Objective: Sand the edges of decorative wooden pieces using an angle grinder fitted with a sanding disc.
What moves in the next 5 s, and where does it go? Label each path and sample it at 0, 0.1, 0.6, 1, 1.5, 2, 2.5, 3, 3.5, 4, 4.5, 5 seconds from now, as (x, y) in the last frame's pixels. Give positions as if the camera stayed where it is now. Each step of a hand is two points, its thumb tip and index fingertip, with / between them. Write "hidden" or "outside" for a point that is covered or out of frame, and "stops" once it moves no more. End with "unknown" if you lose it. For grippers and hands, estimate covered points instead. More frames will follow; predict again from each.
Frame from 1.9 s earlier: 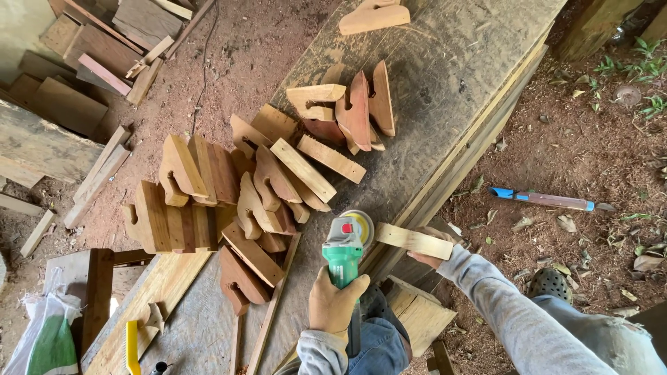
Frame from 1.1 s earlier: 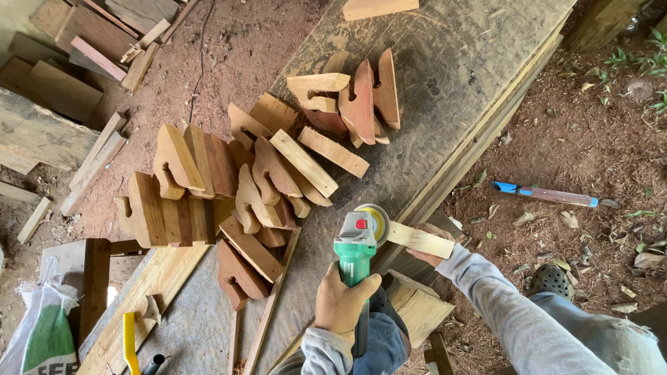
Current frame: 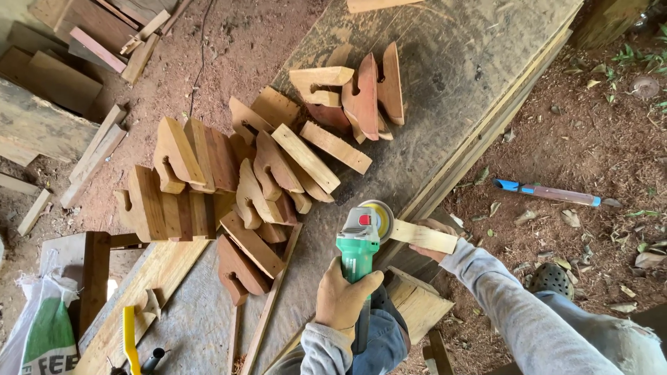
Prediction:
green angle grinder with sanding disc: (357, 247) (356, 245) (355, 242) (372, 251) (388, 258) (375, 254) (366, 250) (370, 252) (378, 257) (368, 253) (362, 252) (360, 251)
pale curved decorative wooden piece: (423, 237) (424, 237) (423, 237) (431, 238) (437, 240) (432, 238) stops
left hand: (377, 276)/(363, 270) (376, 273)/(362, 267) (376, 270)/(363, 262) (390, 280)/(365, 268) (403, 291)/(383, 278) (392, 285)/(368, 271) (383, 279)/(357, 269) (391, 281)/(368, 273) (393, 287)/(367, 272) (384, 283)/(356, 270) (380, 280)/(355, 272) (381, 280)/(361, 269)
right hand: (415, 250)/(415, 226) (415, 249)/(414, 225) (415, 249)/(416, 225) (428, 252)/(426, 232) (430, 255)/(424, 232) (433, 255)/(428, 229) (433, 256)/(433, 227) (431, 254)/(428, 226) (430, 256)/(435, 221) (432, 256)/(430, 231) stops

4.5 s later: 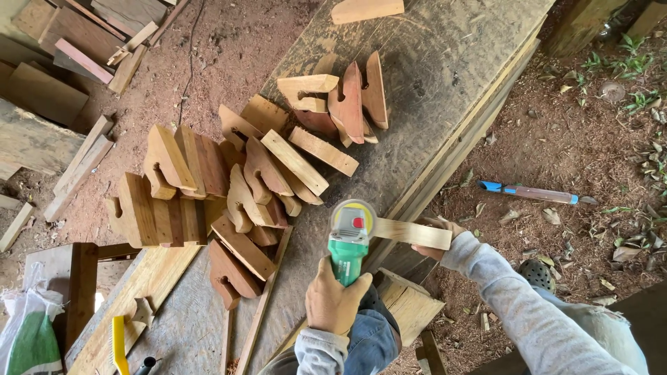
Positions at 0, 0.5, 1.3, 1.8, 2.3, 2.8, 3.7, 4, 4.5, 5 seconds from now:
green angle grinder with sanding disc: (348, 249) (346, 248) (347, 248) (361, 256) (349, 257) (344, 255) (346, 253) (343, 251) (341, 250) (334, 245)
left hand: (366, 275)/(341, 269) (366, 275)/(347, 266) (368, 275)/(345, 269) (379, 287)/(354, 274) (367, 285)/(343, 276) (364, 283)/(344, 275) (365, 281)/(352, 273) (364, 279)/(352, 272) (362, 276)/(351, 269) (355, 265)/(345, 263)

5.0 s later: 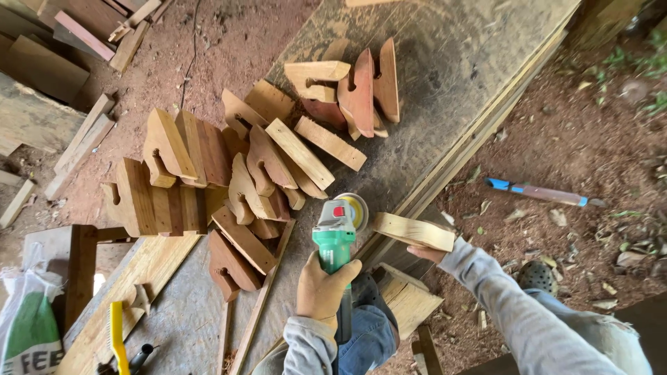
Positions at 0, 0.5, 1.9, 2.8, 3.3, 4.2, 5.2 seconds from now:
green angle grinder with sanding disc: (335, 240) (326, 236) (301, 233) (307, 236) (324, 239) (354, 253) (356, 254)
pale curved decorative wooden piece: (413, 231) (409, 224) (427, 327) (420, 216) (412, 197) hidden hidden
left hand: (356, 262)/(345, 259) (359, 257)/(339, 254) (321, 253)/(321, 243) (338, 251)/(329, 250) (347, 268)/(341, 256) (372, 289)/(343, 268) (374, 290)/(345, 266)
right hand: (412, 252)/(411, 232) (419, 240)/(418, 213) outside/(421, 289) (415, 229)/(435, 206) (409, 211)/(417, 186) (399, 205)/(396, 195) (401, 204)/(398, 195)

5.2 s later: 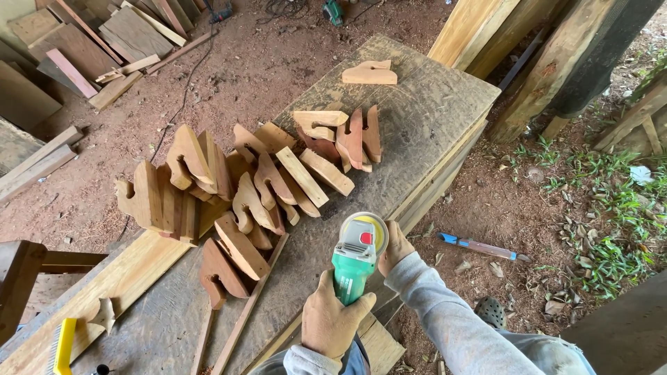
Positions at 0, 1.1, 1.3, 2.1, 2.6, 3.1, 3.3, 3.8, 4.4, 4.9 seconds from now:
green angle grinder with sanding disc: (352, 267) (350, 269) (352, 269) (354, 266) (350, 268) (342, 262) (350, 264) (348, 265) (347, 263) (338, 261)
left hand: (368, 296)/(340, 279) (367, 300)/(340, 285) (369, 300)/(342, 286) (373, 296)/(348, 283) (368, 297)/(342, 284) (364, 292)/(344, 285) (370, 294)/(351, 286) (366, 293)/(339, 280) (368, 293)/(353, 282) (356, 285)/(349, 273)

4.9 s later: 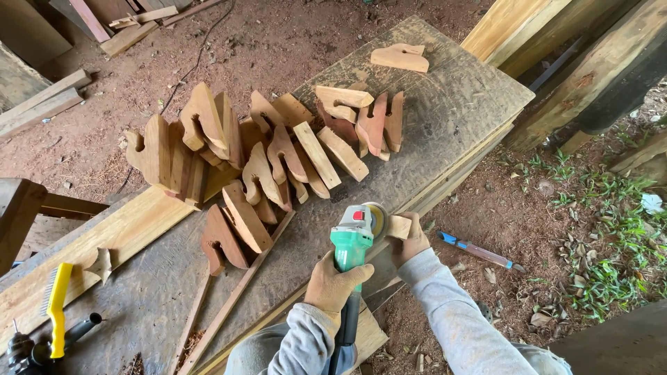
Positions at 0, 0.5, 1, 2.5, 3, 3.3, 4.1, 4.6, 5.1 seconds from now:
green angle grinder with sanding disc: (351, 243) (346, 238) (354, 237) (353, 244) (348, 242) (337, 238) (354, 239) stops
left hand: (367, 270)/(360, 256) (364, 266)/(350, 257) (370, 265)/(365, 252) (370, 273)/(362, 258) (364, 272)/(349, 259) (356, 266)/(333, 257) (380, 266)/(365, 261) (369, 267)/(348, 253) (378, 264)/(364, 258)

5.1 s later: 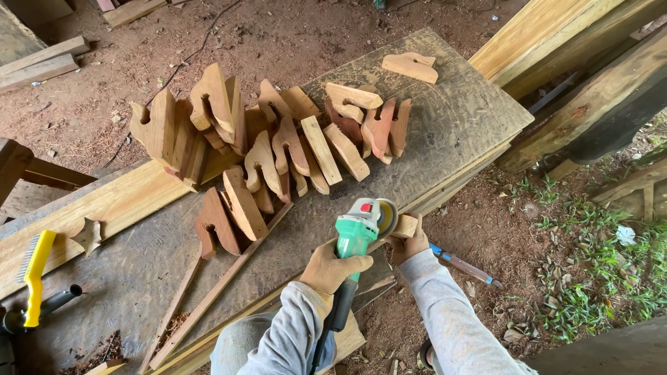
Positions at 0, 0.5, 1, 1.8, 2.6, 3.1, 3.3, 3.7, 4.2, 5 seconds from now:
green angle grinder with sanding disc: (354, 232) (353, 232) (340, 230) (347, 232) (350, 233) (342, 233) (347, 235) (333, 233) (337, 233) (360, 241)
pale curved decorative wooden piece: (404, 226) (401, 227) (392, 227) (397, 230) (395, 230) (394, 230) (396, 230) (397, 233) (393, 238) (394, 242)
left hand: (378, 263)/(362, 256) (377, 260)/(358, 251) (361, 258)/(340, 247) (372, 258)/(355, 251) (370, 261)/(349, 248) (362, 259)/(342, 248) (368, 262)/(348, 250) (360, 262)/(338, 257) (360, 257)/(341, 252) (372, 271)/(346, 254)
right hand: (384, 235)/(401, 216) (383, 238)/(401, 219) (380, 234)/(399, 218) (380, 234)/(398, 217) (379, 236)/(398, 219) (381, 232)/(402, 218) (379, 234)/(400, 219) (394, 241)/(410, 226) (407, 250)/(415, 238) (400, 255)/(403, 240)

